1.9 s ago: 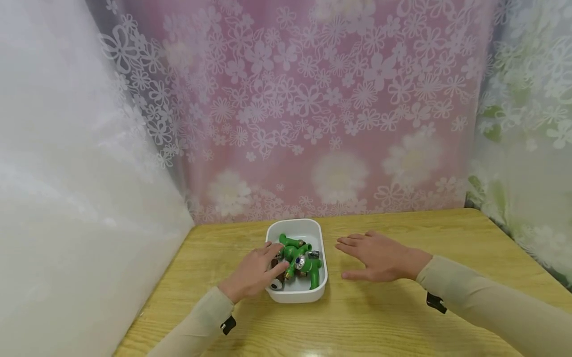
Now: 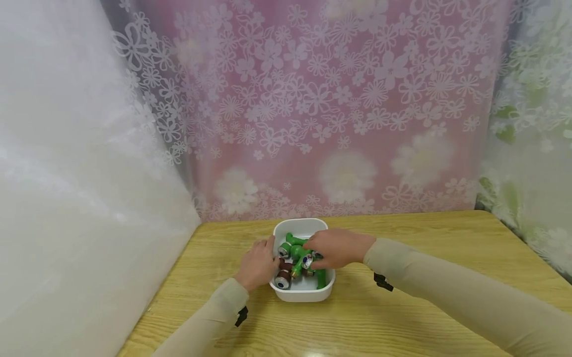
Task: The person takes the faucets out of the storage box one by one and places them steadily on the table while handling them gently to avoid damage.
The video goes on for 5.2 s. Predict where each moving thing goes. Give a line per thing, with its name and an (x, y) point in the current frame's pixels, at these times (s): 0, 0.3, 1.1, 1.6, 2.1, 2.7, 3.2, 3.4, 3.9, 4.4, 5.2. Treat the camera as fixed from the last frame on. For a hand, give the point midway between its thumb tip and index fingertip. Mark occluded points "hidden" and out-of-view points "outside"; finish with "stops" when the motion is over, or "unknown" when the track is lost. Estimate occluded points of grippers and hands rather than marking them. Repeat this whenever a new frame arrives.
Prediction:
green faucet: (318, 267) (319, 267) (318, 265) (319, 260) (322, 253) (339, 249) (352, 255) (357, 258) (357, 257) (355, 260) (353, 260)
right hand: (314, 261) (314, 267) (312, 261) (312, 254) (316, 245) (332, 244) (346, 249) (350, 254) (349, 253) (345, 257) (350, 255)

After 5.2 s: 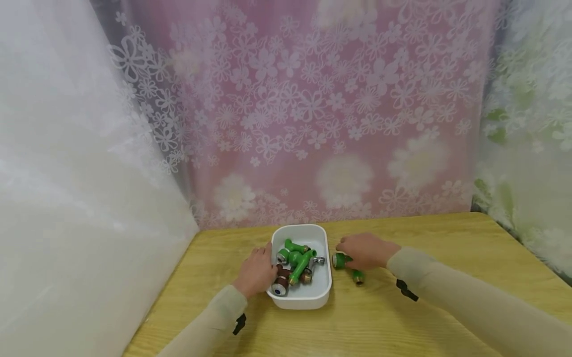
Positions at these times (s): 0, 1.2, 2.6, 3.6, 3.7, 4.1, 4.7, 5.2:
right hand: (348, 259) (345, 260) (330, 243) (303, 254) (303, 255) (302, 258) (304, 260) (303, 262)

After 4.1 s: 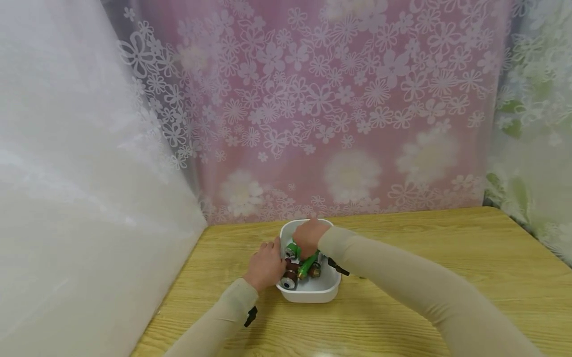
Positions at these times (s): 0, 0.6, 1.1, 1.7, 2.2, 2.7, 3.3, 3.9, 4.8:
green faucet: (309, 257) (312, 257) (313, 258) (315, 256) (319, 250) (331, 245) (347, 248) (367, 248) (392, 259)
right hand: (311, 253) (313, 255) (312, 258) (313, 255) (318, 251) (331, 249) (346, 250) (365, 250) (387, 259)

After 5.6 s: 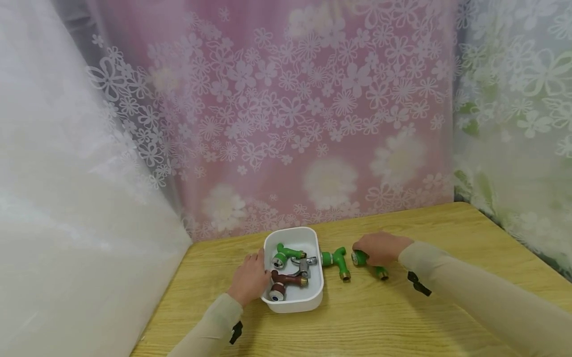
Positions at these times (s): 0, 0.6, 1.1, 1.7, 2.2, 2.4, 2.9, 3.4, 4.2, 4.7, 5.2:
green faucet: (372, 260) (372, 260) (368, 259) (363, 257) (348, 259) (346, 258) (346, 258) (344, 258) (333, 257) stops
right hand: (367, 260) (365, 257) (361, 256) (358, 254) (353, 251) (353, 251) (353, 250) (352, 251) (330, 244) (303, 253) (287, 264)

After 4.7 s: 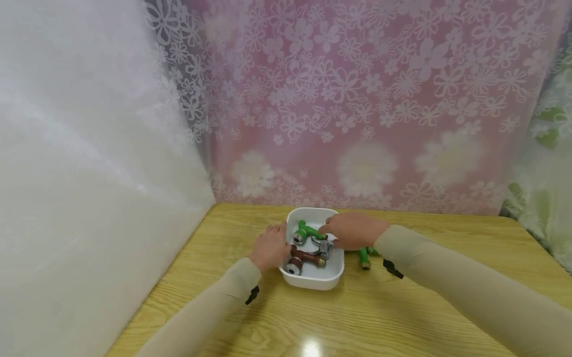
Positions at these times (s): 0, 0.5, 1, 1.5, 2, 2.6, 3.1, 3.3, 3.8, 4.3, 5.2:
brown faucet: (300, 256) (300, 256) (302, 257) (303, 257) (303, 257) (307, 255) (311, 250) (316, 245) (332, 239) (359, 240) (400, 250)
right hand: (331, 239) (312, 247) (305, 254) (307, 260) (308, 265) (311, 261) (316, 255) (320, 251) (338, 246) (363, 247) (403, 254)

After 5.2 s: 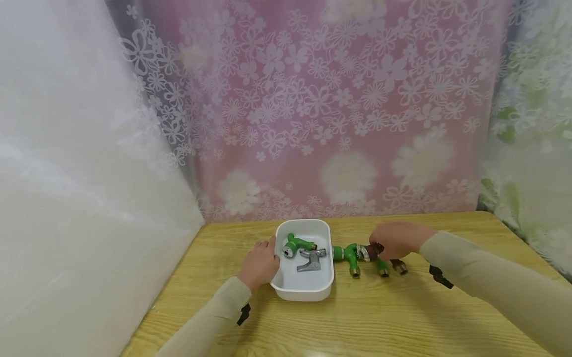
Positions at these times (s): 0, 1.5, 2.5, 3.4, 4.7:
brown faucet: (385, 252) (409, 255) stops
right hand: (386, 256) (408, 258) (405, 254) (401, 252) (386, 241)

